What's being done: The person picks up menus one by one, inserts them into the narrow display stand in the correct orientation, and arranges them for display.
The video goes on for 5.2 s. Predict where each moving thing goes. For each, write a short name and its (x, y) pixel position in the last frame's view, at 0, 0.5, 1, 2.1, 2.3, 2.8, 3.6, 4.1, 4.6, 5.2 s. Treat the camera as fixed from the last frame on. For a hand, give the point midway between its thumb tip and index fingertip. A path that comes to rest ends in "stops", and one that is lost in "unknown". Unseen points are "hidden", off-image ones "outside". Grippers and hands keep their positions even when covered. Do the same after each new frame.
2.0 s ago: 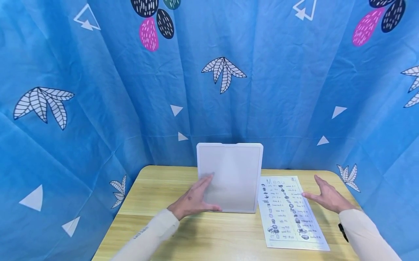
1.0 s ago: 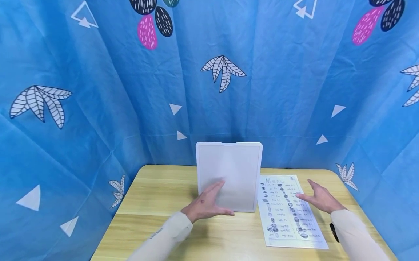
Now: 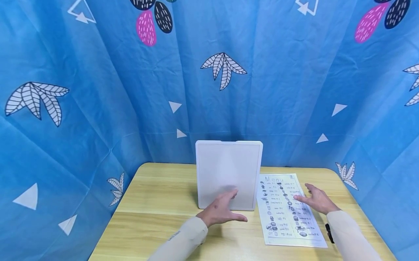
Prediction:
white paper menu sheet: (287, 207) (287, 207) (287, 207) (286, 207) (286, 207) (284, 209) (279, 204) (277, 202) (275, 200) (275, 198)
left hand: (240, 204) (245, 207) (250, 211) (261, 221) (261, 223) (264, 225) (261, 231) (261, 236) (260, 222) (259, 217)
right hand: (300, 192) (300, 193) (300, 194) (300, 198) (300, 199) (299, 199) (292, 200) stops

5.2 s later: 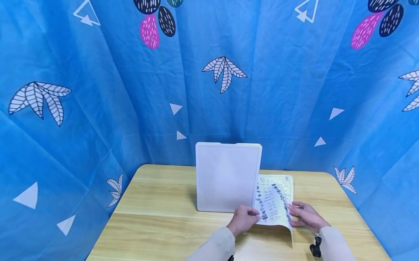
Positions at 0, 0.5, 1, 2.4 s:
white paper menu sheet: (274, 201) (280, 212) (279, 208) (269, 201)
left hand: (258, 219) (257, 218) (258, 209) (254, 198)

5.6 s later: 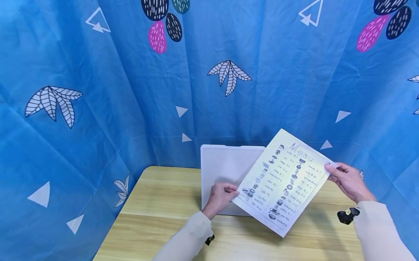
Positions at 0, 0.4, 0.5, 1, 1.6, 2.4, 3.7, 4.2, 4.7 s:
white paper menu sheet: (283, 182) (281, 179) (279, 178) (276, 172) (267, 167) (255, 159) (244, 141) (242, 131) (240, 118)
left hand: (236, 193) (234, 192) (233, 191) (231, 191) (224, 187) (213, 181) (201, 162) (196, 152) (192, 141)
right hand: (324, 168) (323, 164) (323, 163) (318, 155) (309, 145) (294, 132) (286, 109) (286, 102) (287, 95)

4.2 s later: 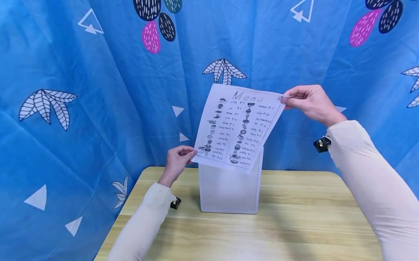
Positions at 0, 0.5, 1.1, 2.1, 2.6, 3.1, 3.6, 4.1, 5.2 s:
white paper menu sheet: (237, 129) (234, 116) (234, 105) (231, 92) (232, 92) (231, 92) (231, 90) (234, 91) (234, 97)
left hand: (193, 151) (188, 141) (185, 131) (178, 116) (179, 116) (180, 119) (182, 118) (183, 118) (190, 131)
right hand: (280, 100) (281, 93) (283, 84) (285, 70) (285, 70) (284, 70) (285, 70) (287, 69) (284, 68)

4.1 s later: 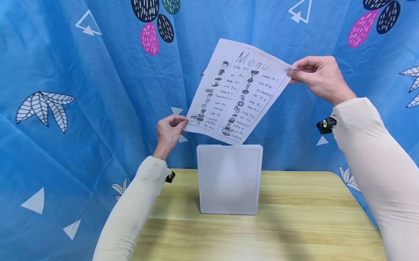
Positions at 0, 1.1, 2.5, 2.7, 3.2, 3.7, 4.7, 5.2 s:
white paper menu sheet: (234, 94) (234, 99) (235, 102) stops
left hand: (184, 120) (191, 132) (199, 137) stops
right hand: (287, 72) (283, 71) (280, 61) (281, 60) (280, 61) (282, 62) (282, 65) (279, 64)

